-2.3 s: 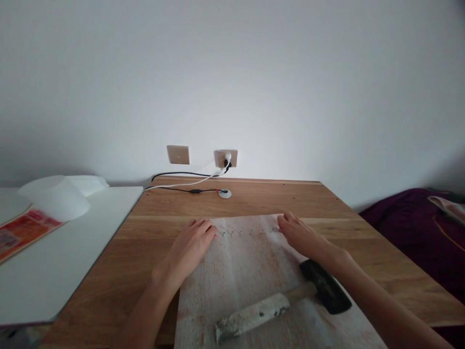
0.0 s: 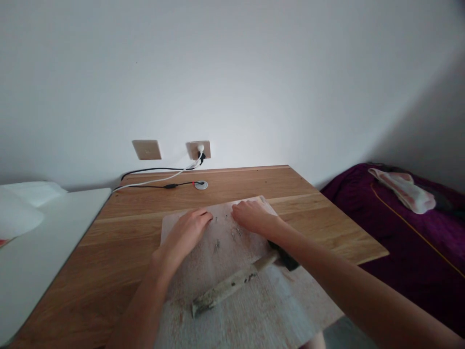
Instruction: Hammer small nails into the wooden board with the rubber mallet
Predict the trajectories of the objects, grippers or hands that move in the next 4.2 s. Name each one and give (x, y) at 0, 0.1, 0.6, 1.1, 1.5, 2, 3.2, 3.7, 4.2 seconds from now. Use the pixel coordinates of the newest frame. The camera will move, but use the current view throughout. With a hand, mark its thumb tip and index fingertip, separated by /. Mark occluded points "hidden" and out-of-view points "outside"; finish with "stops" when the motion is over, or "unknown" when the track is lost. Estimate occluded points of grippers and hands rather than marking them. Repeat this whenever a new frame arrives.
pale wooden board: (234, 266) (234, 266) (234, 266) (234, 266) (234, 266) (234, 266) (151, 284) (148, 278) (146, 274)
left hand: (204, 221)/(211, 225) (204, 220)/(209, 225) (215, 228)/(205, 239) (211, 221)/(219, 224) (213, 219)/(216, 223) (224, 233)/(216, 242) (55, 320)/(60, 311) unknown
right hand: (234, 220)/(238, 215) (234, 222)/(237, 215) (237, 225)/(238, 224) (222, 221)/(227, 216) (225, 224)/(224, 218) (235, 240)/(233, 243) (237, 321)/(239, 289) (256, 343)/(251, 338) (296, 292)/(292, 286)

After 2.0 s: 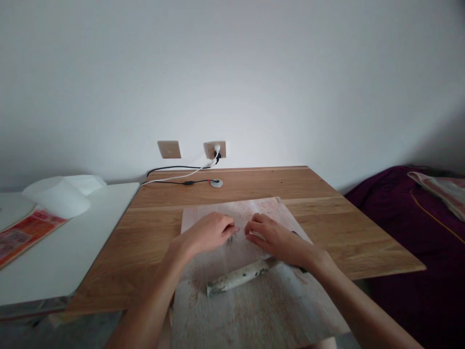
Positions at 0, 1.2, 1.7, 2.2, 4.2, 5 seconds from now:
pale wooden board: (246, 260) (174, 263) (170, 260) (167, 258) (203, 255) (277, 245)
left hand: (237, 227)/(230, 235) (104, 281)/(105, 276) unknown
right hand: (248, 235)/(246, 237) (248, 307)/(251, 279) (265, 331)/(260, 326) (310, 295)/(306, 289) (296, 301)/(285, 280) (384, 286)/(374, 289)

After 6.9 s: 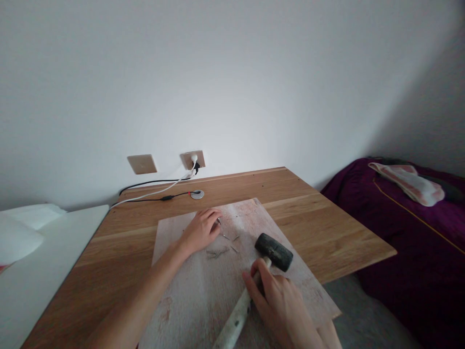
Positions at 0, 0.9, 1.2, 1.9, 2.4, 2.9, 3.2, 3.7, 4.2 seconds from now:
black rubber mallet with pale handle: (251, 289) (233, 306) (231, 308) (230, 308) (232, 303) (255, 300) (261, 295) (277, 297) (280, 268)
small metal nail: (219, 224) (200, 230) (200, 227) (199, 227) (201, 223) (232, 219) (232, 219) (235, 220) (235, 222)
left hand: (216, 224)/(224, 219) (198, 232)/(200, 231) (198, 228)/(200, 231) (198, 227)/(201, 229) (203, 223)/(208, 224) (231, 219)/(235, 219) stops
right hand: (246, 273)/(251, 282) (228, 287)/(233, 291) (228, 287)/(234, 292) (228, 288)/(233, 290) (234, 292)/(232, 292) (249, 303)/(240, 287) (251, 291)/(253, 266) (271, 292)/(259, 280) (267, 258)/(263, 249)

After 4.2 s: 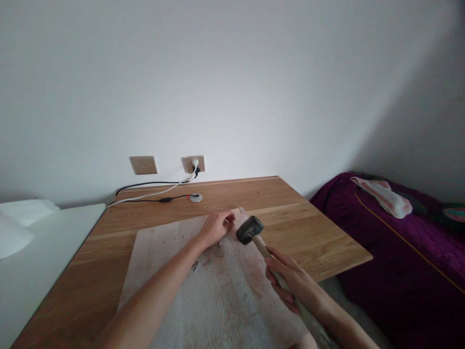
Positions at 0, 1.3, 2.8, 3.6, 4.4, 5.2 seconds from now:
black rubber mallet with pale handle: (275, 268) (270, 256) (264, 252) (263, 254) (266, 235) (268, 240)
left hand: (230, 224)/(235, 222) (231, 226)/(233, 205) (231, 225)/(231, 202) (230, 225)/(232, 204) (231, 225)/(235, 208) (232, 225)/(231, 203)
right hand: (264, 258)/(259, 251) (256, 245)/(257, 249) (251, 241)/(253, 247) (249, 243)/(249, 246) (253, 236)/(258, 237) (258, 240)/(268, 255)

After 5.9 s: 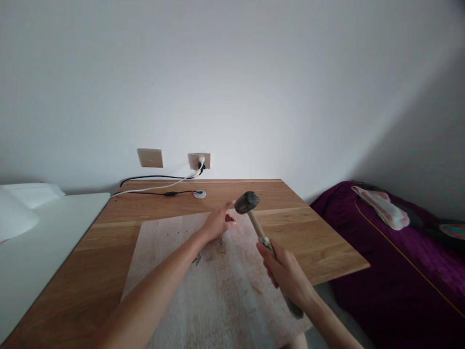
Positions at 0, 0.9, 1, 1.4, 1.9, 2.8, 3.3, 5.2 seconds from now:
black rubber mallet with pale handle: (266, 245) (262, 256) (266, 246) (271, 247) (262, 260) (279, 248) (266, 252) (269, 265)
left hand: (234, 224)/(235, 202) (233, 224)/(236, 201) (234, 225)/(236, 202) (234, 224)/(236, 204) (233, 224)/(237, 205) (234, 224)/(238, 206) (234, 225)/(237, 206) (222, 245)/(221, 242)
right hand: (257, 243)/(264, 258) (250, 251)/(259, 266) (255, 245)/(262, 257) (259, 245)/(267, 258) (251, 257)/(260, 269) (263, 246)/(269, 258) (254, 250)/(263, 267) (263, 260)/(263, 276)

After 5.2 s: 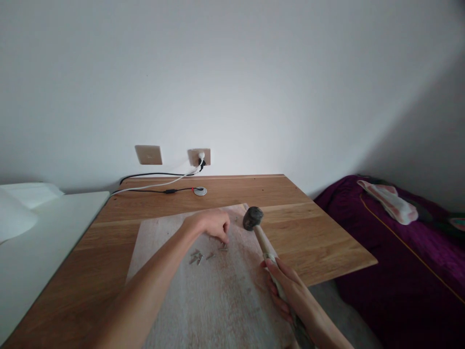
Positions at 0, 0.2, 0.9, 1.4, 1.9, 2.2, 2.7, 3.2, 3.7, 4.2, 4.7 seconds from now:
black rubber mallet with pale handle: (272, 264) (273, 264) (273, 264) (272, 260) (271, 260) (271, 260) (260, 253) (265, 265) (266, 251) (266, 265) (263, 250)
small metal nail: (226, 243) (226, 243) (223, 218) (225, 219) stops
left hand: (224, 243)/(222, 240) (225, 244)/(225, 243) (220, 220)/(224, 218) (227, 220)/(225, 217) (225, 222)/(226, 221) (227, 223)/(226, 220) (226, 224)/(228, 213) stops
right hand: (266, 259)/(266, 275) (267, 260)/(268, 277) (266, 260)/(267, 275) (264, 258)/(265, 270) (264, 258)/(265, 271) (264, 257)/(264, 267) (252, 246)/(252, 258) (258, 262)/(259, 268) (259, 245)/(256, 250) (259, 262)/(258, 270) (258, 246)/(253, 250)

